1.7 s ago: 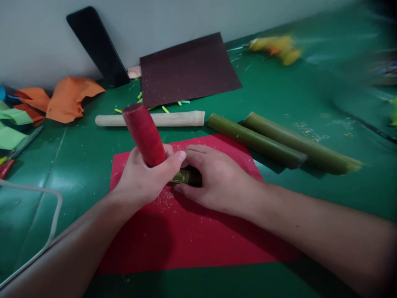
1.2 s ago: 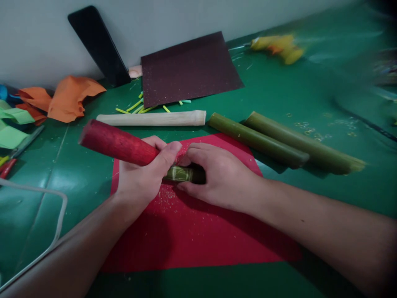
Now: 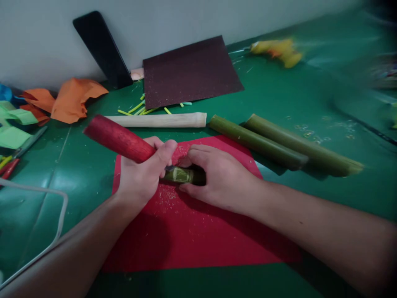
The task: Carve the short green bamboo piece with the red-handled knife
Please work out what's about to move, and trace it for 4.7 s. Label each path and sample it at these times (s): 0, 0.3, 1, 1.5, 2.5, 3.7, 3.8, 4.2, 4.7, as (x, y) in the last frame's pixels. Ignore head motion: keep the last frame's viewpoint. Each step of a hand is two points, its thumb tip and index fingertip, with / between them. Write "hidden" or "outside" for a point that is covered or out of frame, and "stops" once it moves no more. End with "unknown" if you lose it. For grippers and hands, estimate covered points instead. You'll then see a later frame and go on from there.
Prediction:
red-handled knife: (129, 146) (137, 147) (132, 150) (135, 149) (138, 150) (140, 155) (131, 156) (132, 152) (139, 154)
left hand: (173, 142)/(168, 164) (181, 149)/(170, 175) (179, 147)/(171, 163) (180, 148)/(171, 175) (182, 149)/(170, 177) (188, 155)/(175, 177) (183, 150)/(175, 167) (181, 148)/(171, 177) (187, 158)/(175, 177)
right hand: (184, 181)/(182, 171) (186, 183)/(183, 172) (184, 181)/(182, 170) (183, 181)/(181, 170) (183, 183)/(184, 173) (183, 181)/(187, 173) (184, 181)/(185, 173) (184, 183)/(186, 173) (183, 181)/(189, 175)

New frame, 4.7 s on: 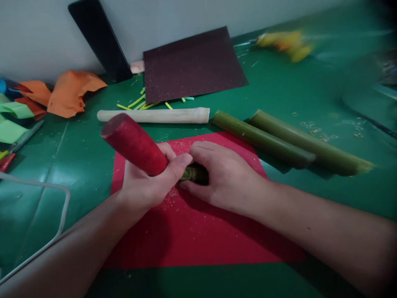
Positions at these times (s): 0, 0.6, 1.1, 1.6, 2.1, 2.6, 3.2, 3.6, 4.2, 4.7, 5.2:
red-handled knife: (140, 150) (135, 149) (140, 150) (123, 145) (136, 145) (124, 142) (144, 148) (144, 149) (134, 151) stops
left hand: (190, 154)/(177, 174) (185, 145)/(173, 172) (188, 153)/(178, 172) (176, 136)/(170, 163) (185, 145)/(175, 167) (174, 134)/(170, 160) (188, 149)/(178, 174) (192, 152)/(177, 175) (184, 147)/(172, 176) (186, 142)/(174, 170) (187, 148)/(173, 174)
right hand: (185, 178)/(191, 172) (186, 179)/(188, 170) (185, 177)/(189, 170) (186, 178)/(187, 168) (186, 178)/(185, 168) (186, 179)/(186, 170) (185, 178)/(188, 170) (184, 177)/(186, 170) (182, 178)/(185, 171) (182, 176)/(186, 173) (181, 176)/(182, 171)

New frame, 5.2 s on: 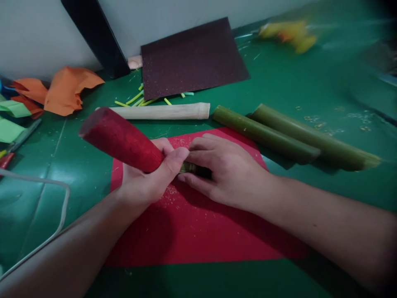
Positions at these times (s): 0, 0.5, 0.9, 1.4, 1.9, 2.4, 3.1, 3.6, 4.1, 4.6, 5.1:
red-handled knife: (131, 146) (127, 140) (130, 144) (124, 140) (127, 139) (127, 142) (156, 127) (146, 130) (136, 130) (137, 131) (133, 131)
left hand: (187, 144)/(173, 171) (185, 134)/(170, 166) (187, 143)/(174, 169) (182, 132)/(169, 165) (190, 132)/(173, 166) (183, 137)/(173, 168) (185, 146)/(174, 164) (184, 147)/(170, 168) (182, 140)/(170, 165) stops

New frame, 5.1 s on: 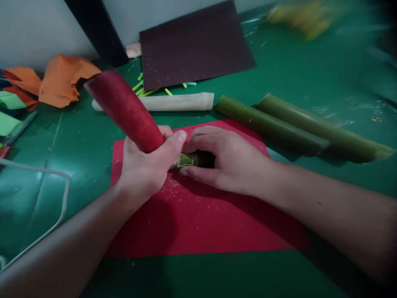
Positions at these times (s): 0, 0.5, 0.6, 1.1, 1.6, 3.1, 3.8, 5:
red-handled knife: (133, 120) (138, 121) (138, 121) (131, 122) (123, 128) (136, 127) (127, 130) (135, 128)
left hand: (187, 131)/(173, 158) (189, 131)/(175, 157) (190, 131)/(177, 158) (192, 123)/(176, 160) (186, 122)/(174, 150) (200, 132)/(181, 163) (194, 129)/(175, 166) (199, 131)/(179, 161)

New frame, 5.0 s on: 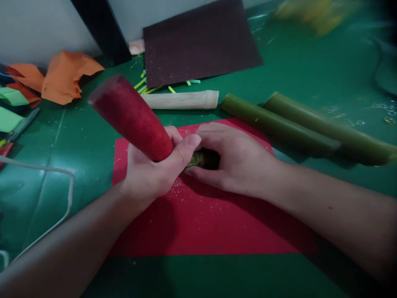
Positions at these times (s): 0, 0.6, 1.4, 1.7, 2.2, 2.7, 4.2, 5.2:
red-handled knife: (139, 126) (132, 126) (117, 128) (128, 125) (138, 128) (134, 127) (130, 126) (127, 130)
left hand: (205, 130)/(183, 161) (201, 124)/(182, 161) (190, 115)/(174, 148) (202, 123)/(180, 161) (203, 131)/(183, 162) (203, 124)/(182, 159) (193, 120)/(182, 145) (194, 117)/(180, 144)

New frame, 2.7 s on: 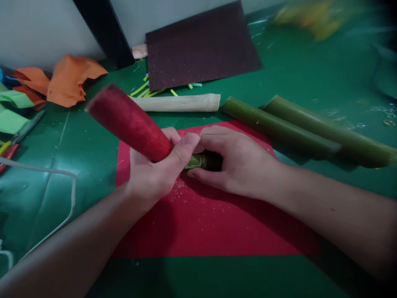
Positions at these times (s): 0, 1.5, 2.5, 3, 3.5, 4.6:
left hand: (205, 127)/(185, 161) (195, 123)/(185, 147) (196, 120)/(182, 146) (203, 132)/(185, 163) (202, 131)/(186, 160) (197, 132)/(182, 160)

